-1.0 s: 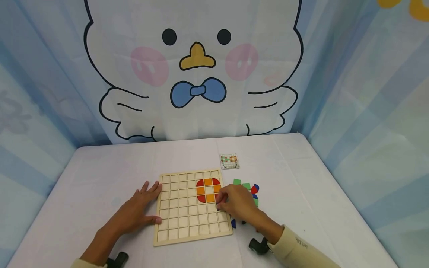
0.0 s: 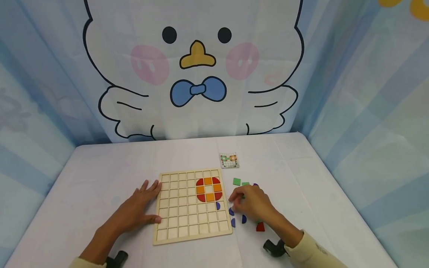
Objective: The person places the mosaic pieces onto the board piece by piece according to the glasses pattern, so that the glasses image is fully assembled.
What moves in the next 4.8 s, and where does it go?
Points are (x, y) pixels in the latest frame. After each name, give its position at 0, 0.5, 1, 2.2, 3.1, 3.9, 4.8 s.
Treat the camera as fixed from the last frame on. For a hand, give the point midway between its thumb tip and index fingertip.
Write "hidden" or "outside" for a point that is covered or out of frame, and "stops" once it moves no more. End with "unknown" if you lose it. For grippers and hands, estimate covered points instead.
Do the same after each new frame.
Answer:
blue semicircle tile: (231, 212) (231, 212) (233, 214) (225, 214) (219, 217) stops
right hand: (232, 205) (232, 211) (233, 212) (226, 208) (218, 213) (221, 214) (234, 217)

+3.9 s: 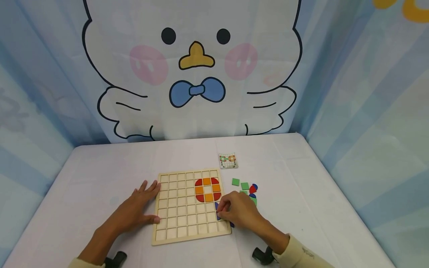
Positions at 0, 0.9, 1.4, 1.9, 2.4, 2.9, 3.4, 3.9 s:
blue semicircle tile: (232, 225) (232, 225) (232, 223) (233, 221) (227, 222) (213, 229) stops
right hand: (219, 214) (233, 217) (232, 223) (233, 222) (227, 218) (214, 227) (213, 228) (216, 222)

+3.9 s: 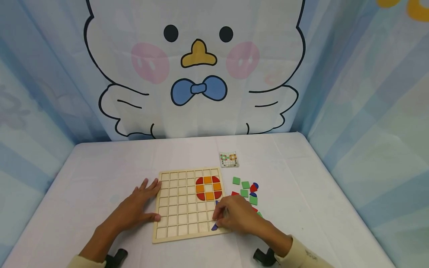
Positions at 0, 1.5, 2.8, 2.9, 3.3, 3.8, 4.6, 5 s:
green square tile: (236, 181) (227, 183) (191, 190) stops
right hand: (217, 221) (229, 180) (194, 187) (194, 187) (198, 185) (225, 182) (246, 184) (243, 183)

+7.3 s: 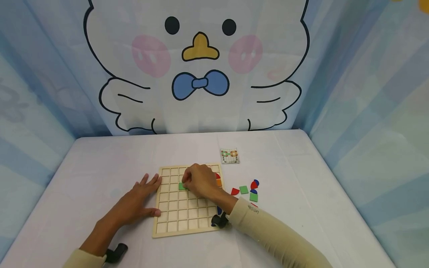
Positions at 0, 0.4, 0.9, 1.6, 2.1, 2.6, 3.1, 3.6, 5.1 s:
red quarter-circle tile: (235, 191) (235, 191) (235, 191) (235, 191) (234, 190) (224, 185) (210, 183) (194, 178) (182, 178)
right hand: (185, 183) (191, 182) (216, 180) (234, 189) (233, 191) (223, 183) (211, 181) (195, 176) (182, 175)

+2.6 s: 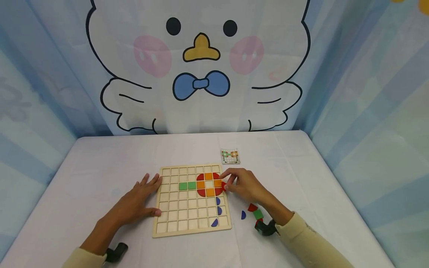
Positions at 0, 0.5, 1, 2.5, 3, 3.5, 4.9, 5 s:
red quarter-circle tile: (224, 185) (210, 183) (194, 178) (182, 178) stops
green square tile: (244, 190) (244, 190) (244, 190) (244, 190) (244, 190) hidden (234, 191) (229, 188)
right hand: (224, 183) (211, 182) (196, 176) (182, 175) (183, 175) (210, 175) (236, 188) (232, 186)

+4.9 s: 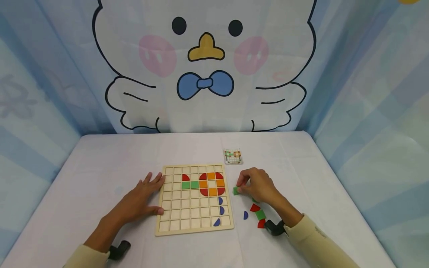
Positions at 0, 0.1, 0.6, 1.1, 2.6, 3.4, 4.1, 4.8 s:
green square tile: (237, 191) (232, 188) (209, 181) (186, 178) (177, 179) stops
red quarter-circle tile: (257, 186) (257, 186) (257, 186) (257, 186) (257, 186) (257, 186) (255, 187) (238, 181)
right hand: (239, 188) (235, 186) (211, 179) (188, 177) (203, 173) (253, 179) (255, 184) (240, 179)

